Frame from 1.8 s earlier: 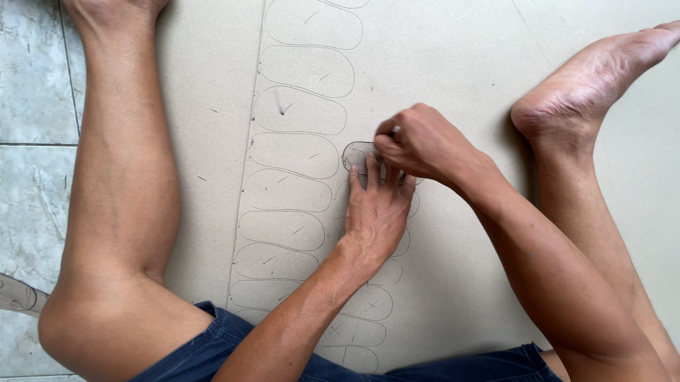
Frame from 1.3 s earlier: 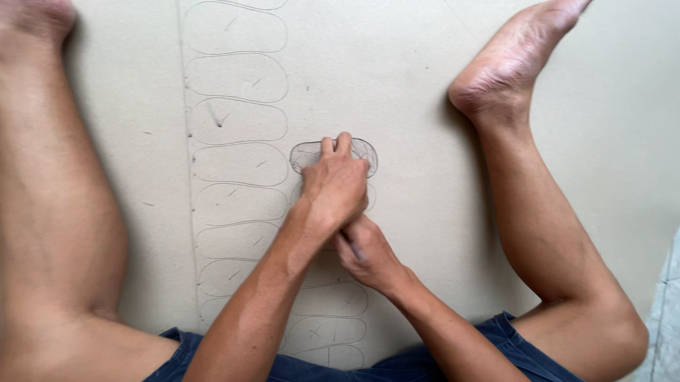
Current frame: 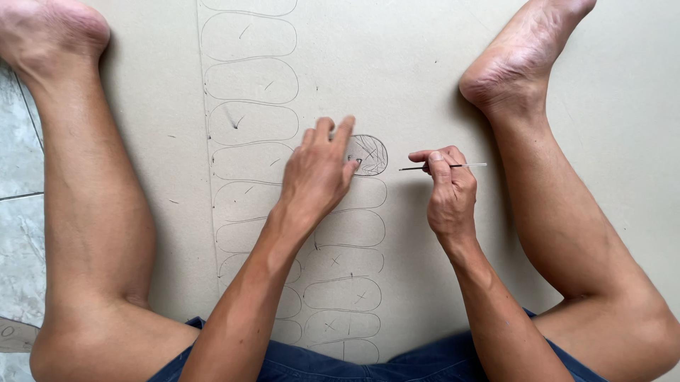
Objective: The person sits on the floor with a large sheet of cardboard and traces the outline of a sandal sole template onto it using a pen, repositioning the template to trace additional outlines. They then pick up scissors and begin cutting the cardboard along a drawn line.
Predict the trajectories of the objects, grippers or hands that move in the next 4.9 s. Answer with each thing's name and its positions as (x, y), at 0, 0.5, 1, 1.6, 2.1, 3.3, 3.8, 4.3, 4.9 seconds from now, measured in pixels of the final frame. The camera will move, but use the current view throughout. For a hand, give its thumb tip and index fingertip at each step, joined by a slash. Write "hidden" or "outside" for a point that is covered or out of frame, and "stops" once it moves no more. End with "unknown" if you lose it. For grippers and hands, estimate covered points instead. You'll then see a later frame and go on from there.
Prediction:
scribbled cardboard sole template: (348, 155) (350, 156) (351, 157) (346, 156) (345, 155) (357, 153) (357, 153) (352, 154) (353, 121)
thin pen: (442, 167) (400, 171) (400, 168) (395, 172) (393, 169) (337, 229) (337, 227) (433, 185) (415, 107)
left hand: (350, 165)/(346, 124) (322, 178)/(304, 156) (327, 175)/(313, 158) (337, 180)/(351, 158) (349, 192)/(360, 163) (352, 161)/(352, 165) (353, 161)/(354, 166) (337, 146)/(355, 130) (316, 141)/(293, 116)
right hand: (438, 155)/(413, 162) (379, 177)/(395, 150) (381, 178)/(391, 155) (380, 177)/(387, 156) (380, 174)/(385, 155) (323, 201)/(316, 185) (328, 203)/(321, 185) (417, 160)/(413, 151) (394, 112)/(392, 105)

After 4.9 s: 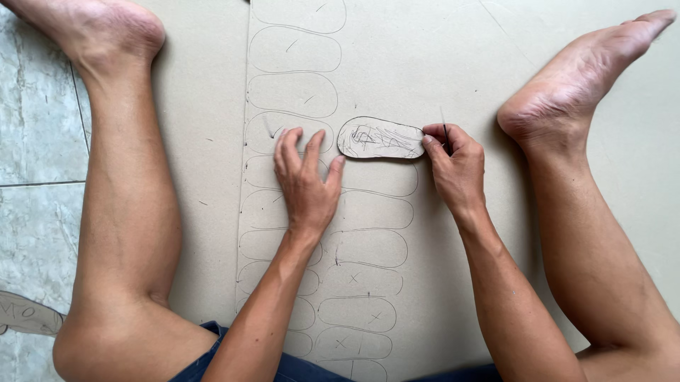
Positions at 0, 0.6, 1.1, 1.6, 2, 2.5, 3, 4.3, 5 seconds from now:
thin pen: (445, 132) (439, 145) (435, 145) (426, 148) (383, 117) (322, 116) (444, 136) (459, 177) (437, 227)
left hand: (343, 155)/(323, 128) (350, 153)/(339, 137) (349, 154)/(338, 140) (401, 180)/(403, 145) (417, 186)/(409, 145) (419, 190)/(411, 148) (386, 175)/(404, 142) (386, 148)/(398, 147) (369, 159)/(384, 157)
right hand: (424, 134)/(422, 127) (413, 155)/(422, 139) (409, 154)/(419, 133) (413, 145)/(419, 133) (366, 119)/(356, 119) (334, 125)/(351, 138) (435, 134)/(421, 134) (440, 157)/(431, 158) (416, 228)/(401, 215)

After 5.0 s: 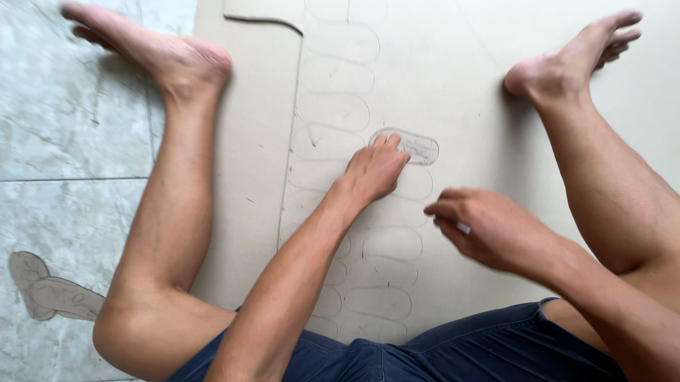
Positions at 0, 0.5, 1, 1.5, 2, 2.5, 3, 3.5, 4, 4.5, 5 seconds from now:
scribbled cardboard sole template: (405, 146) (390, 141) (380, 140) (363, 124) (369, 118) (366, 113) (351, 108) (356, 170) (401, 130) (399, 131) (395, 131)
thin pen: (452, 222) (447, 272) (462, 269) (424, 257) (426, 250) (428, 215) (427, 174) (442, 139) (437, 128) (442, 131) (425, 129)
left hand: (386, 167)/(398, 166) (384, 150)/(394, 122) (375, 156)/(376, 115) (347, 126)/(348, 123) (352, 124)/(352, 120) (349, 123)/(350, 118) (333, 123)/(334, 117) (347, 150)/(354, 147) (380, 138)/(364, 119) (378, 138)/(368, 121) (390, 149)/(401, 132)
right hand: (435, 222)/(420, 212) (426, 263)/(416, 245) (445, 261)/(433, 249) (406, 251)/(398, 243) (404, 242)/(397, 230) (407, 204)/(401, 195) (406, 163)/(400, 156) (420, 138)/(405, 139) (423, 129)/(434, 120) (424, 132)/(432, 125) (422, 131)/(427, 125)

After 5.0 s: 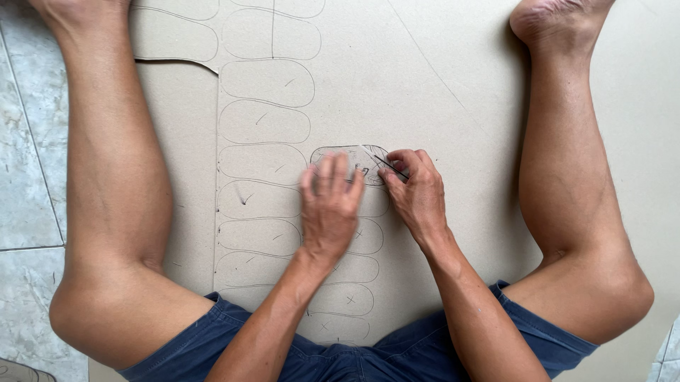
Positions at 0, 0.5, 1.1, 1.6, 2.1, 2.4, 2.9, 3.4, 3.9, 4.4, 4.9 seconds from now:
scribbled cardboard sole template: (352, 164) (358, 164) (355, 162) (356, 164) (352, 166) (352, 166) (349, 164) (338, 165) (360, 128) (356, 127) (356, 131)
thin pen: (384, 162) (337, 146) (388, 146) (356, 193) (324, 239) (343, 243) (400, 211) (401, 160) (421, 133) (406, 132) (353, 107)
left hand: (348, 182)/(358, 165) (368, 207)/(382, 166) (369, 203)/(381, 161) (375, 197)/(378, 199) (366, 180)/(369, 183) (366, 175)/(372, 177) (364, 175)/(375, 175) (347, 162)/(343, 133) (331, 146)/(321, 131) (332, 139)/(338, 127) (377, 172)/(383, 133)
right hand: (380, 166)/(386, 157) (335, 154)/(324, 158) (378, 146)/(372, 149) (326, 232)/(324, 192) (318, 216)/(315, 198) (332, 218)/(327, 204) (398, 192)/(398, 177) (373, 163)/(370, 155) (392, 135)/(402, 125) (385, 132)/(394, 117) (338, 107)/(325, 112)

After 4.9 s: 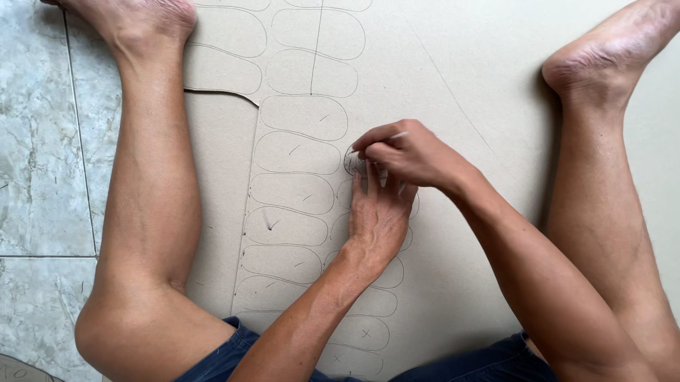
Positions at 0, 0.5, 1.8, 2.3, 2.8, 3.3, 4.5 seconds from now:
scribbled cardboard sole template: (379, 162) (382, 160) (361, 156) (366, 155) (387, 161) (359, 168) (394, 134)
thin pen: (380, 142) (392, 131) (418, 184) (453, 192) (484, 131) (424, 171) (442, 130)
left hand: (397, 203)/(406, 166) (398, 205)/(408, 164) (360, 160)/(387, 165) (360, 160)/(395, 162) (400, 174)/(423, 151) (366, 186)/(364, 155) (360, 143)/(350, 121)
right hand: (366, 142)/(353, 144) (384, 126)/(383, 139) (415, 172)/(418, 152) (446, 180)/(426, 182) (473, 130)/(452, 105) (417, 165)/(408, 162) (423, 136)/(436, 125)

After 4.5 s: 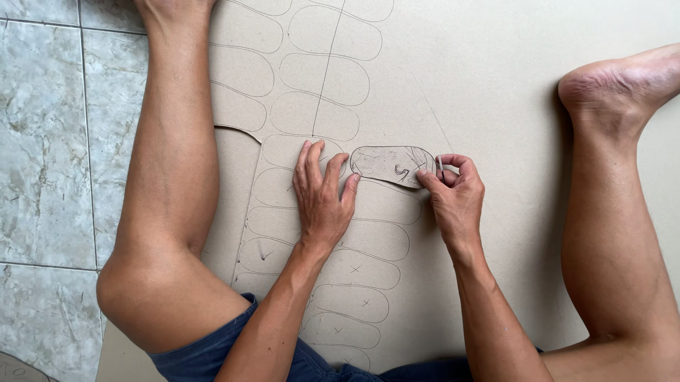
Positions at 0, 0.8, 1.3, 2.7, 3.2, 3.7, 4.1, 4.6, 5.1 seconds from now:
scribbled cardboard sole template: (393, 167) (383, 168) (384, 166) (386, 166) (385, 168) (383, 169) (308, 178) (311, 170) (314, 169)
thin pen: (440, 169) (426, 178) (423, 180) (379, 257) (372, 229) (451, 230) (408, 243) (408, 227) (433, 184)
left hand: (358, 175)/(350, 154) (354, 174)/(349, 150) (389, 204)/(400, 178) (397, 203)/(399, 207) (399, 182)/(405, 182) (370, 177)/(375, 156) (310, 178)/(303, 173) (303, 175)/(306, 158) (307, 171)/(310, 157)
right hand: (421, 172)/(434, 162) (415, 174)/(421, 168) (418, 171)/(420, 167) (364, 229)/(366, 209) (370, 210)/(373, 199) (435, 213)/(428, 202) (384, 236)/(379, 228) (380, 214)/(376, 206) (408, 169)/(404, 163)

